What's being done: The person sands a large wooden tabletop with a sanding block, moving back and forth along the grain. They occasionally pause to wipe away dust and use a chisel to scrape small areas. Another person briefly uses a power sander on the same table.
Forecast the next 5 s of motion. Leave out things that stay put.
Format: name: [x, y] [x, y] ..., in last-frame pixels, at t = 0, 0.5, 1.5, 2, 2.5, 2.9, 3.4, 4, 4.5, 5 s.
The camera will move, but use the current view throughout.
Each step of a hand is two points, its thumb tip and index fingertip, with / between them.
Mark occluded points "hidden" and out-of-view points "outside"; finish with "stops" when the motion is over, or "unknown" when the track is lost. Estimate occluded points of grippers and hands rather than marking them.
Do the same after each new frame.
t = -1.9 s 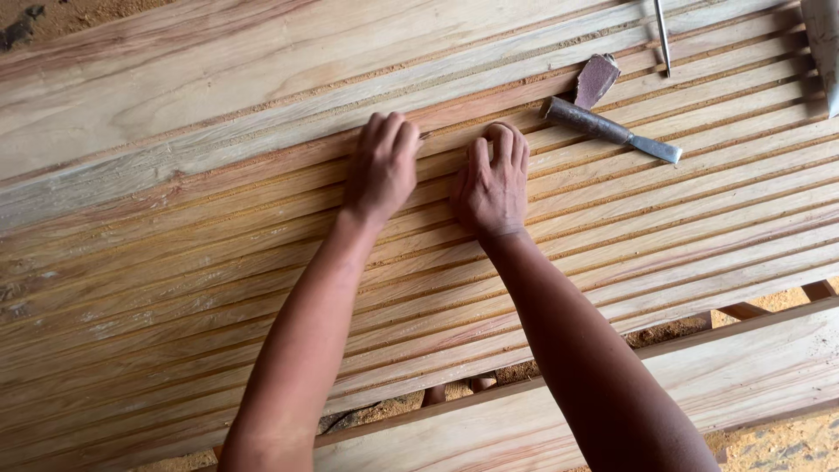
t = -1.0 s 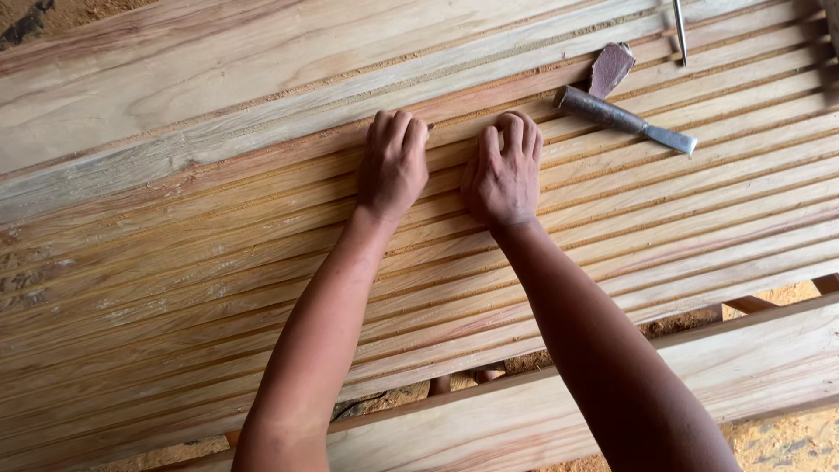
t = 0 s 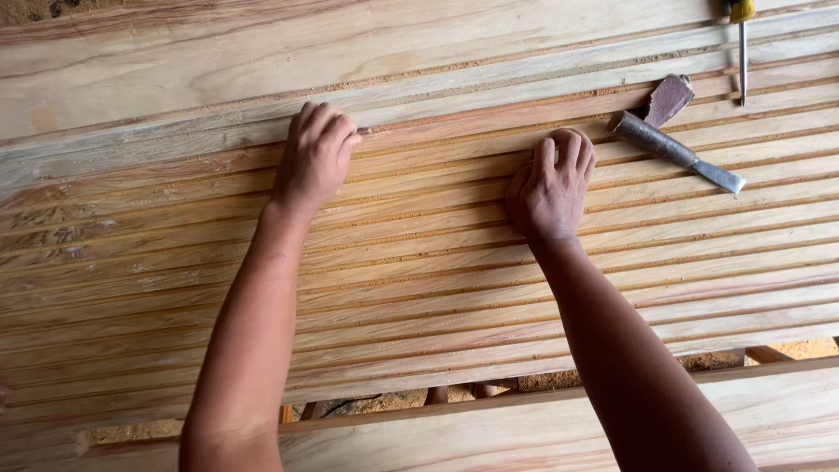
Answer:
small folded sandpaper piece: [362, 131] [469, 113] [464, 88] [461, 89] [450, 96] [498, 99] [570, 103] [407, 109] [405, 120] [434, 94]
left hand: [365, 134]/[355, 135] [469, 109]/[465, 110] [456, 90]/[461, 83] [454, 91]/[461, 84] [437, 97]/[447, 82] [431, 119]/[440, 129] [567, 100]/[560, 99] [407, 108]/[396, 114] [403, 109]/[397, 119] [425, 94]/[434, 99]
right hand: [530, 164]/[537, 152] [526, 164]/[534, 153] [539, 162]/[539, 160] [549, 154]/[548, 152] [555, 153]/[553, 150] [543, 181]/[555, 161] [549, 165]/[561, 155] [546, 166]/[555, 156] [545, 169]/[554, 159] [541, 170]/[549, 166]

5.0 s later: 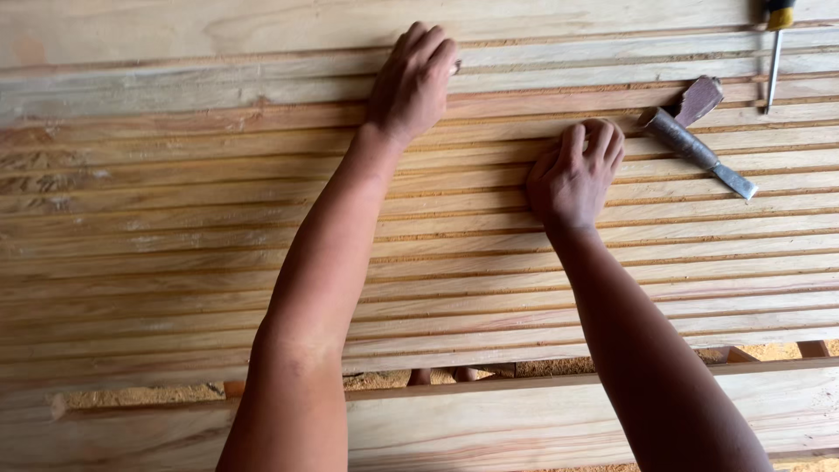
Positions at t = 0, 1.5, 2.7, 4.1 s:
small folded sandpaper piece: [456, 66] [472, 82] [447, 74] [442, 69]
left hand: [447, 64]/[455, 71] [389, 31]/[392, 31] [347, 33]/[351, 29] [332, 39]/[335, 35]
right hand: [556, 155]/[564, 151] [490, 76]/[483, 71] [460, 71]/[455, 67] [451, 61]/[442, 60]

